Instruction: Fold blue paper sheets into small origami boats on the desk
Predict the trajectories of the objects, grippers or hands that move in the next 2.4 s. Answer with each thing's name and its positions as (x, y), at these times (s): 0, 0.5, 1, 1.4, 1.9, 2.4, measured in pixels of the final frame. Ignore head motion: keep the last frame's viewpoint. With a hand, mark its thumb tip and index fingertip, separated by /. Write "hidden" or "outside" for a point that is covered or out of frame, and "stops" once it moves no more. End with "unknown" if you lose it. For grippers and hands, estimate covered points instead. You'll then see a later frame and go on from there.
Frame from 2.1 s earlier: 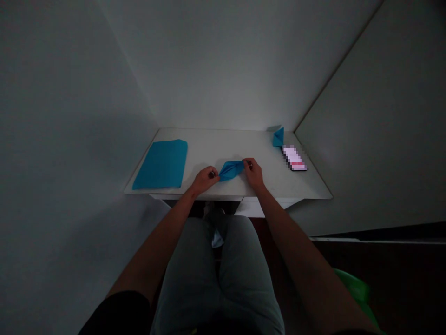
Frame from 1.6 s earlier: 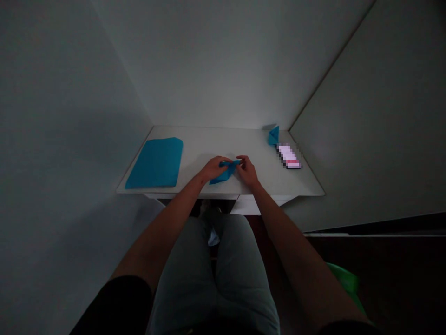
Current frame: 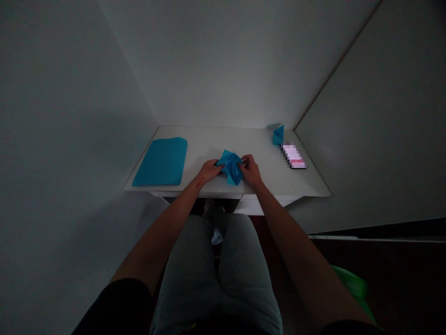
blue paper sheet (origami boat): (231, 167) (231, 173) (232, 171) (233, 171) (235, 175) (228, 177)
right hand: (238, 163)/(240, 161) (232, 166)/(233, 167) (231, 161)/(234, 165) (251, 150)/(253, 153) (246, 157)/(251, 159) (244, 149)/(247, 151)

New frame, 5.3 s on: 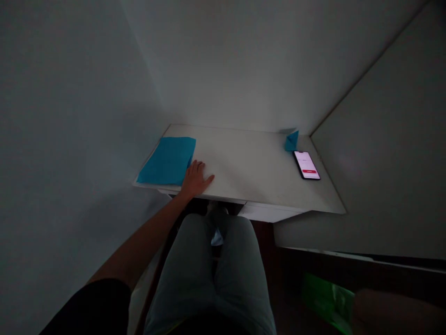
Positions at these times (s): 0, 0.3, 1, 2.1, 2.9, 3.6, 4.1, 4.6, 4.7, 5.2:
blue paper sheet (origami boat): (291, 141) (291, 141) (237, 157) (228, 180) (228, 184) (228, 183) (230, 175) (229, 173) (227, 172) (227, 168)
left hand: (212, 175)/(205, 164) (212, 176)/(205, 165) (216, 172)/(209, 163) (226, 173)/(224, 178) (227, 173)/(224, 168) (231, 169)/(231, 169) (225, 158)/(224, 159) (223, 165)/(222, 168) (220, 162)/(220, 165) (218, 160)/(216, 162)

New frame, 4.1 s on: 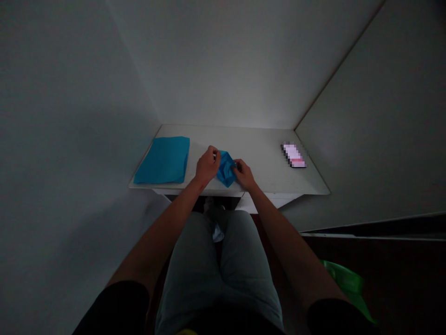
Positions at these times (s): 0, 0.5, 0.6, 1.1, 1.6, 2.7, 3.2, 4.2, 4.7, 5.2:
blue paper sheet (origami boat): (226, 168) (225, 167) (223, 166) (223, 162) (224, 168) (226, 164) (240, 169) (236, 173) (235, 175) (179, 155)
left hand: (220, 153)/(219, 154) (218, 160)/(218, 163) (215, 157)/(215, 161) (213, 157)/(211, 158) (215, 164)/(220, 164) (209, 159)/(212, 161) (213, 161)/(213, 166) (223, 164)/(212, 152) (219, 167)/(217, 158) (150, 158)/(150, 156)
right hand: (232, 167)/(231, 163) (231, 167)/(233, 159) (227, 170)/(231, 159) (232, 166)/(232, 158) (228, 167)/(228, 163) (248, 144)/(251, 149) (267, 149)/(269, 153) (248, 170)/(249, 159) (255, 164)/(254, 157) (258, 163)/(257, 159)

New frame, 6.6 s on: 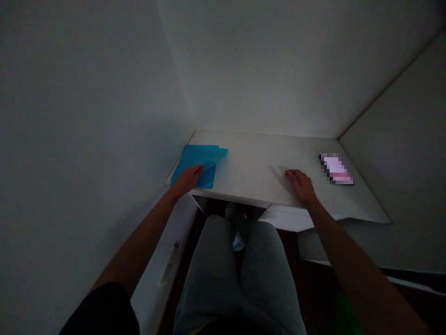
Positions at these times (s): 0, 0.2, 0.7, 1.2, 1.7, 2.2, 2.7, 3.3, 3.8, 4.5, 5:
blue paper sheet (origami boat): (208, 161) (217, 145) (244, 181) (254, 177) (262, 178) (257, 184) (255, 183) (260, 184) (263, 183) (260, 184) (243, 175)
left hand: (203, 169)/(206, 168) (200, 140)/(206, 141) (224, 166)/(223, 170) (246, 161)/(241, 154) (257, 188)/(254, 179) (240, 182)/(246, 176) (246, 187)/(248, 177) (246, 187)/(248, 176) (254, 186)/(252, 172) (254, 192)/(254, 191) (240, 177)/(231, 174)
right hand: (288, 172)/(284, 174) (288, 172)/(285, 173) (287, 173)/(286, 166) (273, 182)/(272, 177) (282, 177)/(279, 179) (275, 181)/(276, 172) (267, 184)/(261, 175) (277, 184)/(276, 171) (276, 185)/(276, 173) (282, 178)/(282, 171) (287, 176)/(285, 172)

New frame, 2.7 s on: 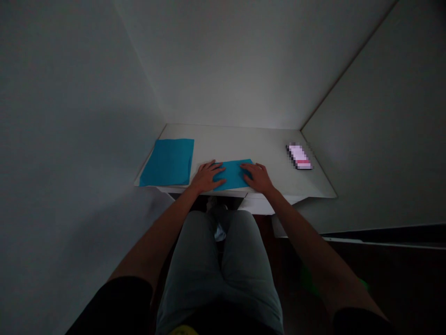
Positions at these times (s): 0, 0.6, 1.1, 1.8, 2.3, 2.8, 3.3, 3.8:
blue paper sheet (origami boat): (232, 174) (237, 175) (239, 173) (236, 175) (219, 168) (223, 167) (237, 173) (238, 174)
left hand: (224, 179)/(225, 169) (224, 179)/(225, 168) (231, 177)/(229, 164) (231, 183)/(231, 183) (216, 170)/(207, 167) (222, 170)/(223, 164) (242, 192)/(243, 174) (240, 188)/(243, 174)
right hand: (242, 175)/(237, 166) (251, 173)/(250, 161) (251, 174)/(251, 163) (256, 168)/(256, 161) (260, 165)/(258, 161) (257, 167)/(257, 163) stops

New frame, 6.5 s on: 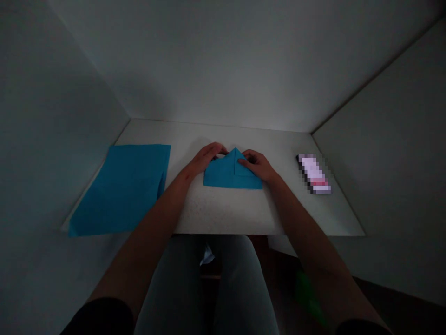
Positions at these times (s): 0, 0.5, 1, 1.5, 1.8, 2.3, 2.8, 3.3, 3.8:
blue paper sheet (origami boat): (233, 171) (236, 164) (232, 158) (232, 161) (232, 160) (232, 161) (233, 161) (239, 154) (234, 166)
left hand: (224, 148)/(225, 152) (226, 158)/(228, 152) (225, 177)/(226, 153) (221, 174)/(226, 161) (222, 171)/(228, 164) (220, 161)/(222, 154) (221, 164)/(215, 156) (216, 153)/(220, 151) (219, 166)/(216, 151)
right hand: (239, 160)/(240, 158) (242, 156)/(244, 150) (240, 176)/(237, 154) (243, 180)/(239, 160) (240, 177)/(236, 164) (243, 162)/(242, 157) (241, 165)/(248, 156) (254, 154)/(249, 150) (244, 164)/(244, 154)

